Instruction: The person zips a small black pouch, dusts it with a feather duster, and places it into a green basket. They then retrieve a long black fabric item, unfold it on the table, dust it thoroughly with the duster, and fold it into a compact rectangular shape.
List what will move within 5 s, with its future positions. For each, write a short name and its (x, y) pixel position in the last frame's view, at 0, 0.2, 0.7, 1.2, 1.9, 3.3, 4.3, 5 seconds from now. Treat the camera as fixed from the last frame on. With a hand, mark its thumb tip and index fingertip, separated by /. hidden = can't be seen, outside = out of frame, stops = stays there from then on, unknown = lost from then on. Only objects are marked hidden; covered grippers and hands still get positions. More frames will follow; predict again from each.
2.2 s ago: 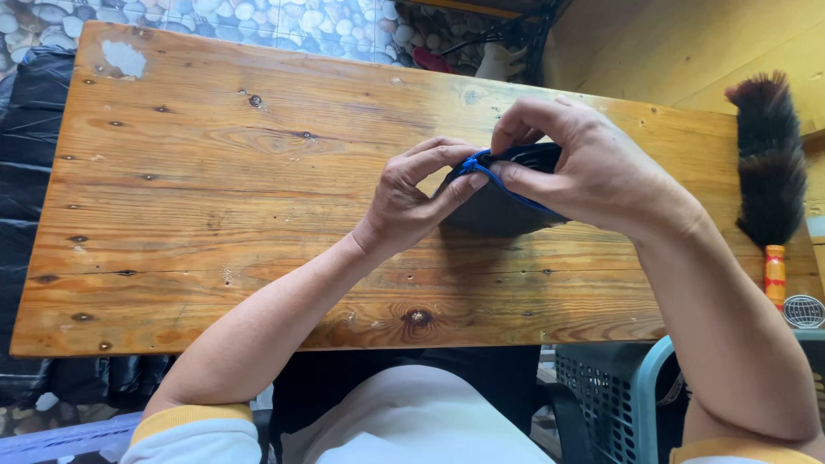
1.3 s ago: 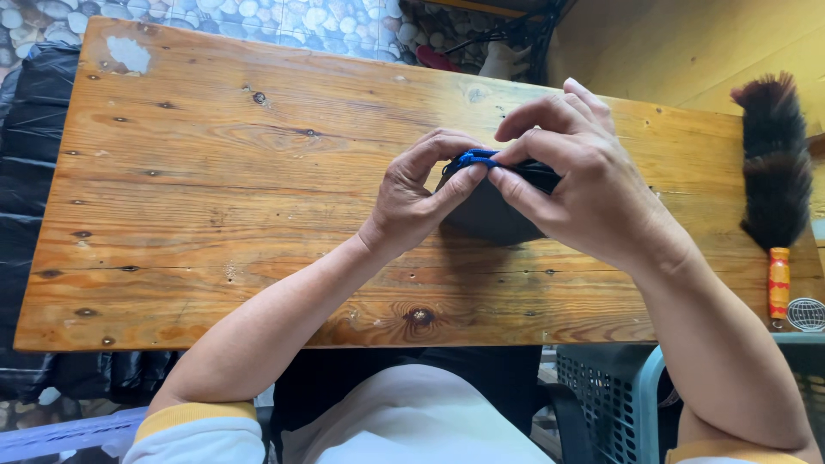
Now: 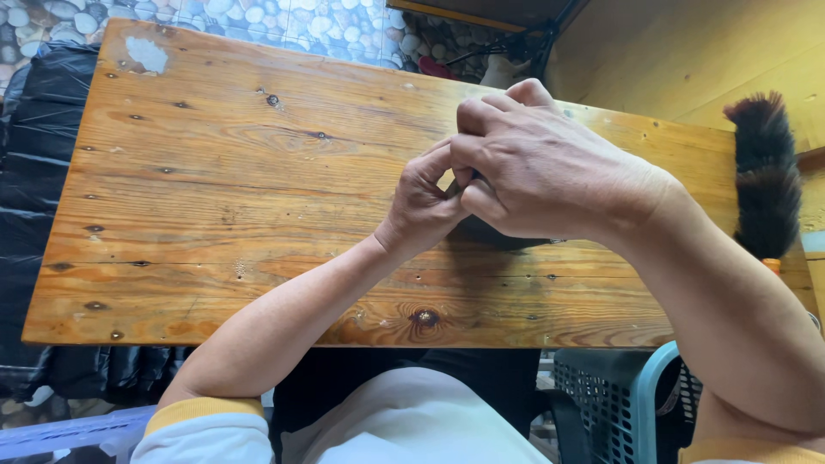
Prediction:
black pouch with blue zipper: (500, 232) (500, 231) (519, 221) (528, 215) (508, 195) (528, 208) stops
left hand: (485, 184)/(469, 185) (488, 180)/(473, 183) (492, 177)/(493, 166) (497, 173)/(502, 164) (480, 159)/(491, 133) (531, 195)/(519, 178) (529, 190)/(511, 174) (527, 184)/(533, 151)
right hand: (469, 184)/(471, 184) (456, 174)/(482, 175) (477, 164)/(471, 167) (507, 157)/(494, 173) (540, 198)/(546, 152) (539, 192)/(551, 173) (543, 204)/(535, 191) (541, 188)/(539, 184)

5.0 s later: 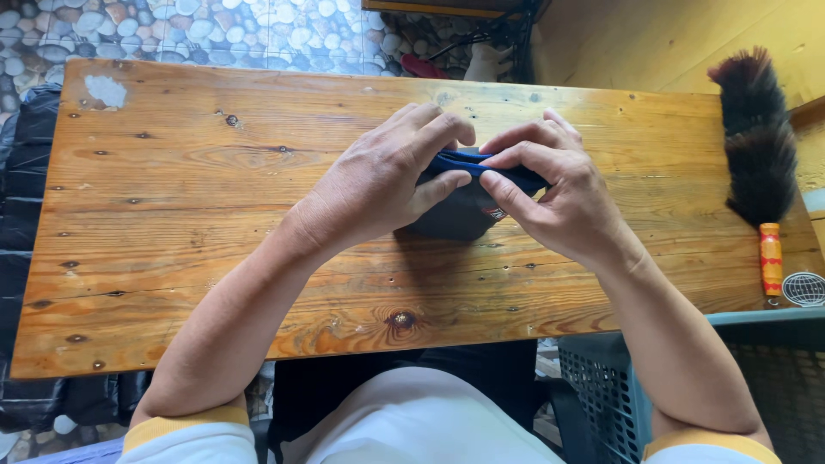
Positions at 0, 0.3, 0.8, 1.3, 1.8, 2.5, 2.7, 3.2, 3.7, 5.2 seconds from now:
left hand: (467, 179)/(467, 145) (467, 185)/(451, 155) (466, 190)/(445, 163) (467, 183)/(449, 156) (463, 184)/(463, 138) (456, 181)/(429, 146) (455, 174)/(445, 153) (452, 179)/(443, 154) (416, 154)/(422, 144) (439, 141)/(484, 144)
right hand: (484, 181)/(483, 178) (482, 183)/(483, 178) (479, 179)/(484, 179) (477, 172)/(484, 171) (479, 172)/(477, 130) (474, 169)/(470, 157) (475, 167)/(470, 157) (475, 170)/(469, 158) (478, 168)/(470, 157) (477, 173)/(476, 161)

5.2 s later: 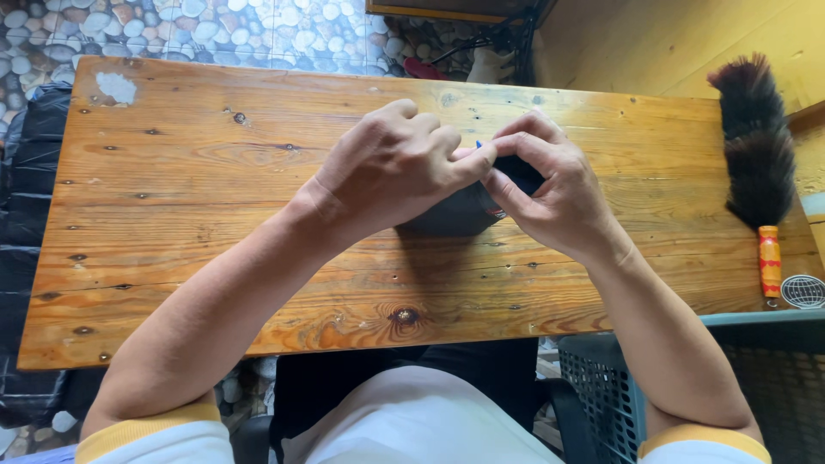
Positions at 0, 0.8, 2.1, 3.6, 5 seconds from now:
black pouch with blue zipper: (464, 206) (505, 194) (511, 190) (515, 195) (500, 200)
left hand: (445, 140)/(488, 143) (521, 177)/(522, 144) (527, 180)/(503, 163) (522, 185)/(509, 173) (517, 173)/(492, 167)
right hand: (481, 171)/(480, 160) (532, 184)/(533, 154) (531, 189)/(526, 159) (531, 179)/(527, 153) (524, 175)/(521, 157)

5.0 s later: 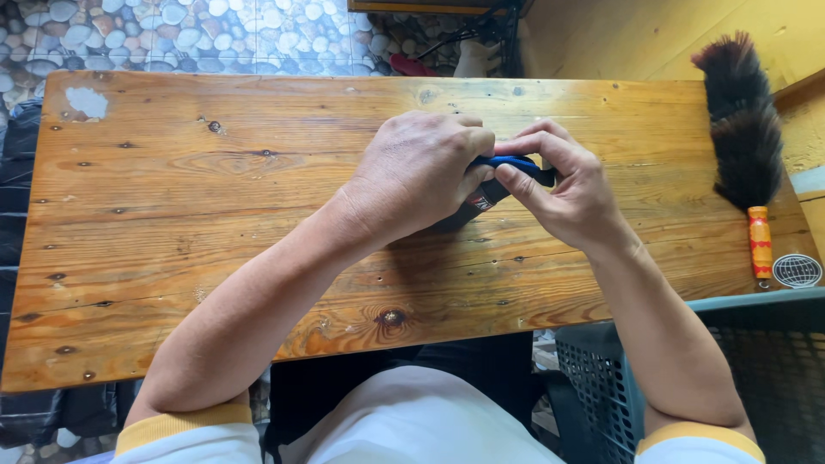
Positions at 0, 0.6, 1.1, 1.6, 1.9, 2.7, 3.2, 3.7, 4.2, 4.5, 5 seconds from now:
black pouch with blue zipper: (477, 197) (468, 199) (462, 195) (459, 194) (461, 194) (470, 204) (477, 212) (476, 189) (500, 172) (498, 163) (497, 165)
feather duster with orange handle: (744, 143) (744, 143) (744, 143) (744, 143) (744, 143) (744, 143) (744, 143) (744, 143) (744, 143) (744, 143) (683, 106)
left hand: (492, 169)/(468, 164) (481, 174)/(473, 157) (456, 189)/(450, 141) (426, 152)/(440, 147) (426, 157)/(432, 154) (475, 136)/(491, 134) (495, 136)/(523, 151) (520, 106)/(528, 72) (478, 204)/(464, 134) (463, 185)/(438, 122) (464, 193)/(431, 127)
right hand: (499, 171)/(496, 152) (499, 169)/(492, 149) (492, 168)/(490, 153) (493, 166)/(488, 153) (494, 166)/(490, 153) (493, 171)/(495, 158) (494, 180)/(506, 174) (528, 127)/(526, 122) (562, 179)/(566, 188) (728, 198)/(786, 180) (695, 204)/(709, 181)

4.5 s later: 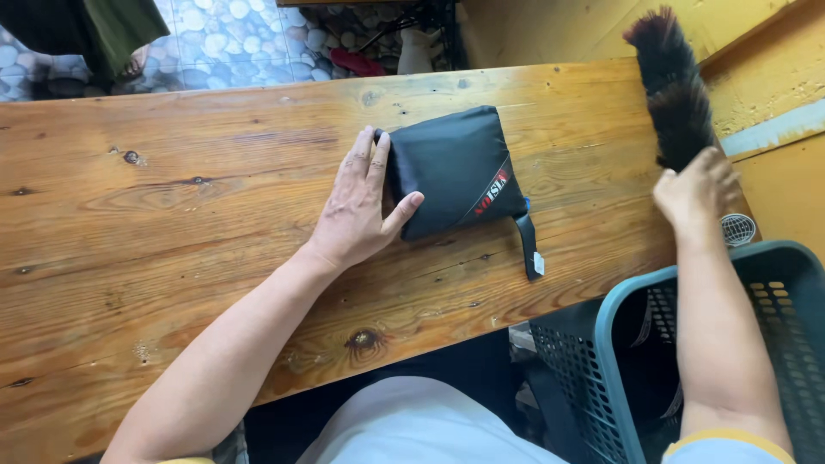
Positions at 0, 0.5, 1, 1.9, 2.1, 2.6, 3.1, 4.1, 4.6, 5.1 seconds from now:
black pouch with blue zipper: (451, 170) (450, 173) (439, 179) (452, 178) (443, 158) (424, 184) (446, 190) (387, 147) (377, 136) (383, 140)
feather duster with orange handle: (678, 110) (623, 97) (512, 175) (514, 78) (524, 54) (503, 147) (538, 177) (439, 183) (538, 140) (545, 150)
left hand: (418, 197)/(384, 134) (420, 206)/(377, 139) (424, 213)/(379, 140) (428, 199)/(383, 157) (414, 191)/(377, 121) (383, 209)/(401, 171) (388, 198)/(414, 200) (366, 150)/(358, 131) (303, 122)/(338, 110) (309, 125)/(331, 106)
right hand: (670, 174)/(718, 151) (642, 185)/(652, 161) (574, 308)/(572, 264) (523, 167)/(526, 178) (526, 161)/(515, 167) (561, 287)/(555, 242) (589, 282)/(589, 240) (513, 320)/(510, 274) (558, 272)/(556, 246) (548, 291)/(540, 261)

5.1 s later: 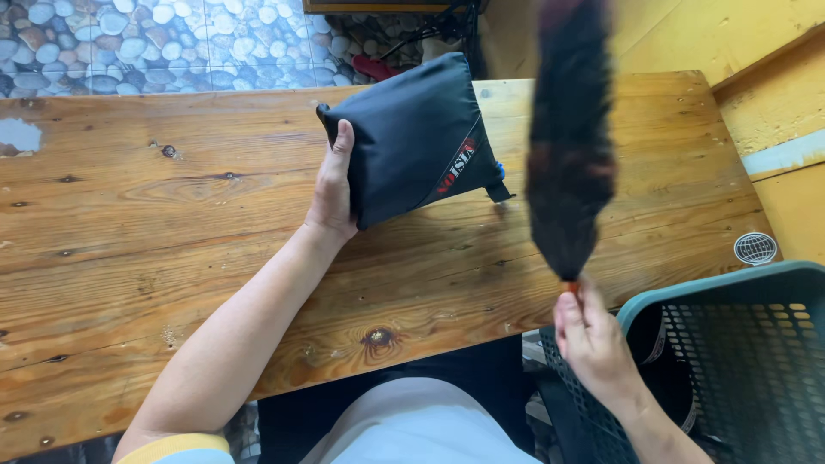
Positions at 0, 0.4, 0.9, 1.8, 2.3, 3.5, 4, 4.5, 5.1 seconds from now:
black pouch with blue zipper: (410, 142) (410, 154) (419, 153) (420, 162) (438, 169) (815, 438) outside outside outside
feather duster with orange handle: (570, 157) (463, 190) (696, 109) (712, 131) (712, 131) hidden hidden hidden hidden
left hand: (342, 124)/(361, 107) (355, 127)/(368, 115) (361, 128)/(371, 113) (369, 123)/(372, 118) (389, 130)/(397, 139) (766, 412)/(732, 395) outside/(713, 463) outside outside
right hand: (565, 297)/(558, 268) (537, 315)/(530, 272) (709, 184)/(722, 172) (460, 152)/(449, 152) (473, 152)/(470, 157) unknown

